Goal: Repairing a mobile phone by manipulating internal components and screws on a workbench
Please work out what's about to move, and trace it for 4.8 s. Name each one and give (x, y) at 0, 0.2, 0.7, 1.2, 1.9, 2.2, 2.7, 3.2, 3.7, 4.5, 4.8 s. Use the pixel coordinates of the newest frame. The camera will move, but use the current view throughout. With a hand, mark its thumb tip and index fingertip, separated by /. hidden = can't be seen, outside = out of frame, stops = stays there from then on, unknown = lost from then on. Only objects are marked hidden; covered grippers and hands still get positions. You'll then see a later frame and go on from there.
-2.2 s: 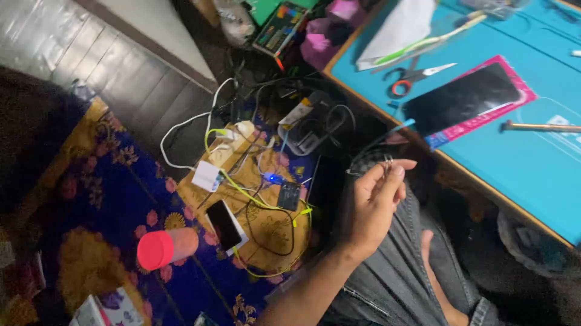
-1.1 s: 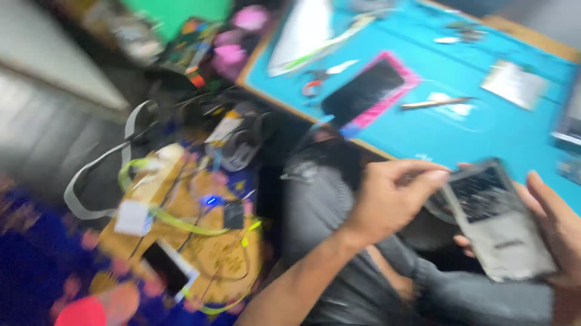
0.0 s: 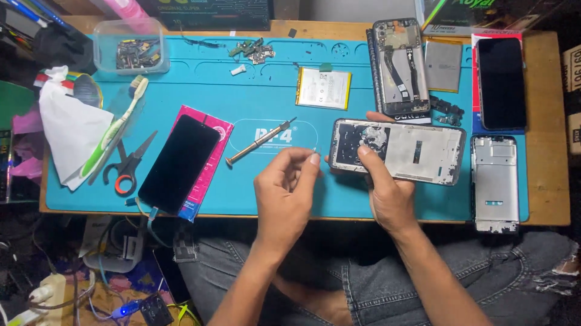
phone midframe with black patch: (398, 152) (397, 154) (396, 153) (394, 155) (394, 156) (394, 153) (392, 163) (395, 165) (390, 169) (396, 159) (394, 163)
curved metal tweezers: (301, 169) (305, 170) (309, 166) (307, 165) (307, 164) (302, 162) (302, 160) (301, 161) (301, 160) (304, 159) (304, 186)
left hand: (315, 157)/(320, 156) (321, 159)/(323, 153) (324, 160)/(329, 148) (324, 157)/(329, 145) (324, 154)/(326, 143) (322, 155)/(323, 145) (319, 160)/(321, 154) (320, 163)/(325, 153) (319, 167)/(325, 155) (313, 165)/(326, 155) (317, 177)/(321, 171)
right hand: (369, 148)/(382, 115) (364, 149)/(377, 116) (354, 150)/(367, 119) (357, 151)/(368, 122) (353, 152)/(364, 124) (355, 153)/(366, 124) (349, 164)/(357, 133) (355, 168)/(359, 136) (350, 174)/(353, 142) (352, 166)/(359, 134) (354, 161)/(365, 128)

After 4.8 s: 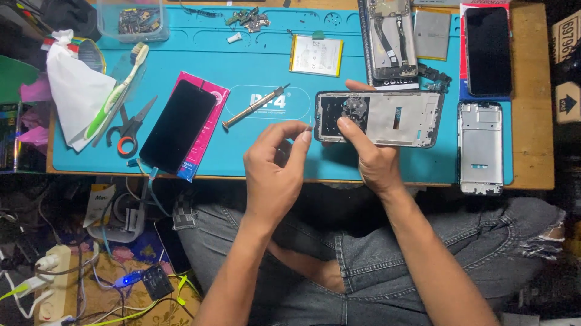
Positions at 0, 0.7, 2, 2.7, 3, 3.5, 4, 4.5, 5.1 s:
phone midframe with black patch: (379, 119) (377, 118) (374, 124) (364, 131) (421, 118) (489, 134) (499, 139) (493, 138) (494, 142)
curved metal tweezers: (293, 142) (299, 138) (297, 140) (295, 140) (281, 133) (316, 108) (358, 112) (349, 115) (380, 104)
left hand: (305, 133)/(310, 128) (306, 130)/(308, 128) (304, 132)/(306, 130) (298, 134)/(301, 132) (298, 128)/(295, 123) (324, 112)/(322, 103) (374, 113)/(370, 111) (367, 114)/(369, 109) (394, 106)/(397, 103)
right hand: (341, 118)/(351, 86) (336, 119)/(346, 90) (333, 123)/(339, 97) (321, 128)/(325, 103) (389, 100)/(408, 81) (472, 101)/(477, 92) (494, 102)/(485, 95) (484, 102)/(485, 95) (465, 104)/(486, 90)

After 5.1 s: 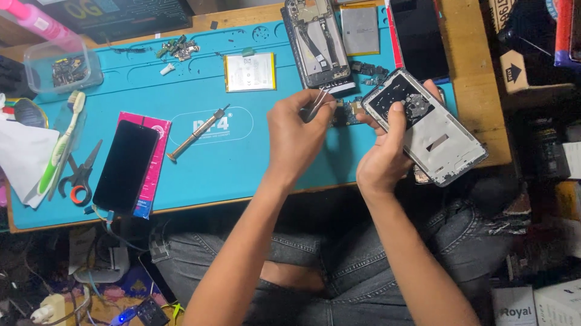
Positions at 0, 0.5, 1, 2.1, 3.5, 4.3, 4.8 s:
phone midframe with black patch: (424, 128) (354, 125) (292, 124) (286, 119) (289, 123) (295, 132) (300, 121)
curved metal tweezers: (316, 106) (230, 143) (219, 151) (222, 151) (221, 149) (212, 142) (210, 156)
left hand: (330, 106)/(332, 102) (239, 136)/(250, 128) (226, 138)/(231, 124) (228, 138)/(235, 120) (229, 139)/(237, 125) (222, 139)/(226, 140) (220, 140)/(225, 141)
right hand: (386, 96)/(409, 77) (315, 119)/(333, 88) (253, 125)/(258, 95) (239, 127)/(250, 92) (252, 128)/(258, 96) (257, 135)/(258, 104) (265, 127)/(272, 92)

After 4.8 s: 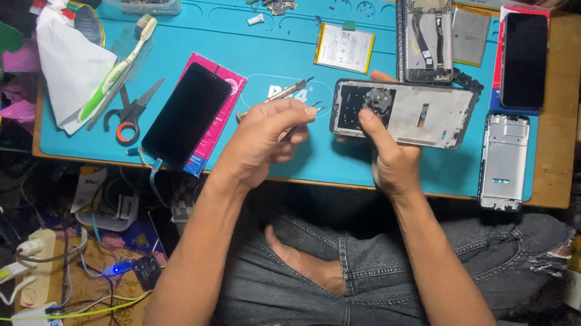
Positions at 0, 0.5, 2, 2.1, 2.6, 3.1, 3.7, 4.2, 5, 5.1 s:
phone midframe with black patch: (402, 114) (398, 101) (380, 58) (379, 59) (378, 59) (380, 59) (379, 65) (381, 64) (366, 64) (365, 64)
curved metal tweezers: (295, 127) (300, 125) (321, 137) (320, 137) (317, 139) (316, 137) (308, 125) (317, 135) (278, 122) (278, 122)
left hand: (314, 113)/(314, 115) (332, 116)/(328, 113) (334, 129)/(336, 134) (332, 130)/(334, 134) (328, 131)/(330, 136) (324, 131)/(326, 119) (323, 115)/(328, 105) (331, 127)/(333, 112) (302, 113)/(302, 109) (302, 113)/(302, 110)
right hand: (361, 111)/(378, 76) (411, 101)/(375, 79) (411, 66)/(341, 64) (410, 66)/(341, 64) (410, 67)/(342, 64) (411, 67)/(342, 66) (409, 74)/(352, 47) (402, 74)/(355, 53) (357, 79)/(372, 54) (357, 79)/(371, 55)

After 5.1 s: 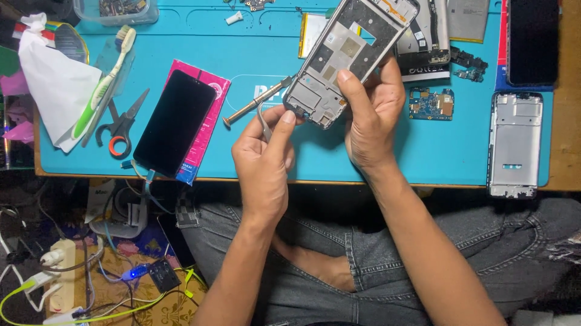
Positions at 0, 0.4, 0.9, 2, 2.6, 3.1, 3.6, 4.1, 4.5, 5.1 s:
phone midframe with black patch: (352, 56) (353, 59) (392, 67) (412, 81) (412, 83) (411, 83) (410, 84) (414, 88) (401, 87) (409, 78)
curved metal tweezers: (266, 125) (282, 134) (304, 147) (320, 134) (322, 138) (322, 134) (320, 131) (314, 131) (301, 131) (306, 134)
left hand: (290, 114)/(291, 110) (308, 124)/(306, 116) (309, 139)/(316, 129) (331, 125)/(336, 108) (336, 122)/(339, 112) (335, 120)/(338, 113) (333, 119)/(337, 113) (329, 116)/(334, 114) (318, 112)/(321, 118) (323, 122)/(323, 121)
right hand: (344, 73)/(358, 45) (375, 72)/(356, 25) (443, 68)/(357, 17) (385, 74)/(390, 47) (388, 76)/(393, 50) (387, 77)/(393, 51) (386, 77)/(391, 52) (382, 81)/(389, 57) (371, 82)/(375, 59) (377, 74)/(383, 49)

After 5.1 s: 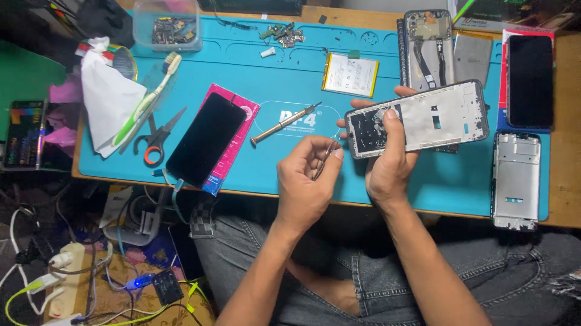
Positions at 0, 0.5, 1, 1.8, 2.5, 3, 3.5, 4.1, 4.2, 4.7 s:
curved metal tweezers: (324, 160) (297, 139) hidden hidden (190, 95) stops
small thin metal pick: hidden hidden hidden hidden (310, 119) (337, 136) (342, 148) (345, 147) (346, 146) (352, 148)
left hand: (340, 151)/(339, 150) (303, 132)/(312, 119) (218, 73)/(218, 63) (257, 44)/(258, 43) (315, 126)/(312, 117) (333, 142)/(330, 133) (333, 150)/(332, 150) (334, 149)/(337, 150) (334, 149)/(336, 151) (345, 157)/(345, 154)
right hand: (390, 113)/(395, 92) (389, 111)/(393, 87) (388, 113)/(391, 90) (387, 114)/(390, 91) (389, 115)/(391, 92) (384, 117)/(387, 94) (388, 117)/(380, 98) (386, 117)/(385, 95) (386, 117)/(386, 94) (386, 117)/(391, 103)

